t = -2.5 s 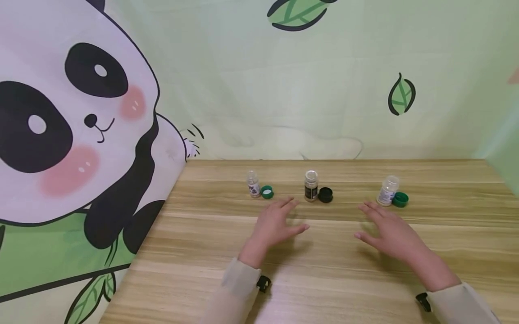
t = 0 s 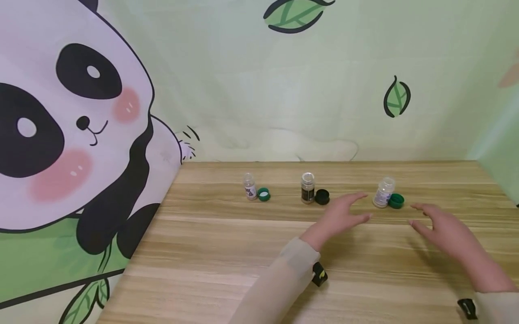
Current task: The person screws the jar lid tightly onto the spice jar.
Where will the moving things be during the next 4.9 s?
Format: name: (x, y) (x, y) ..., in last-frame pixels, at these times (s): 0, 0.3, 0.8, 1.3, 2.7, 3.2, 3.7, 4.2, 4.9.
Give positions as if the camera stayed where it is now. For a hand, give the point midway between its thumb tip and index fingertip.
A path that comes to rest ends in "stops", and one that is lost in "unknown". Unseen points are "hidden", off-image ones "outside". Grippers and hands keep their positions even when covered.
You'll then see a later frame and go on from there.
left hand: (358, 201) (363, 197) (369, 190) (375, 184) (375, 183) (376, 185) stops
right hand: (395, 209) (396, 204) (396, 196) (391, 187) (385, 196) stops

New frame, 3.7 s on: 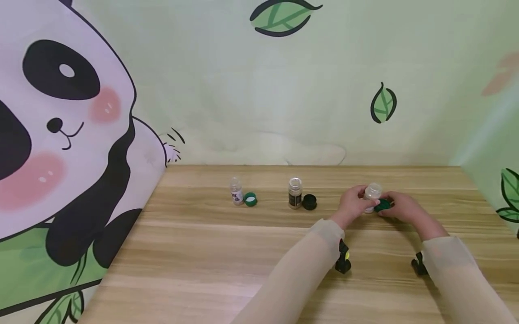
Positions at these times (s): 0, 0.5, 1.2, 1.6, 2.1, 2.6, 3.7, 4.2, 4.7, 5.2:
green screw-on jar lid: (383, 205) (383, 205) (383, 204) (386, 203) (389, 200) (390, 198) (390, 191) stops
right hand: (368, 203) (367, 204) (369, 202) (371, 201) (373, 198) (374, 196) (373, 190) (374, 189) stops

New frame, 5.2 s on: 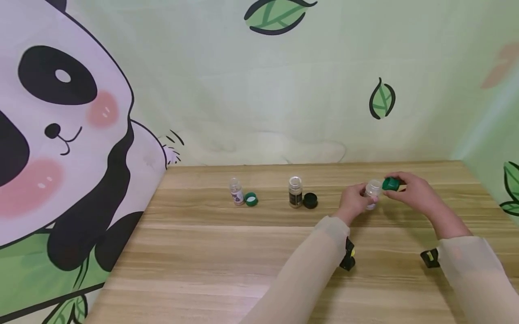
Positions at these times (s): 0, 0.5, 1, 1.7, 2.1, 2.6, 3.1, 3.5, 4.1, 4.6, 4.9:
green screw-on jar lid: (391, 184) (384, 181) (378, 180) stops
right hand: (372, 183) (366, 181) (362, 181) (360, 184) (360, 185) (361, 182) (361, 180) (361, 182) stops

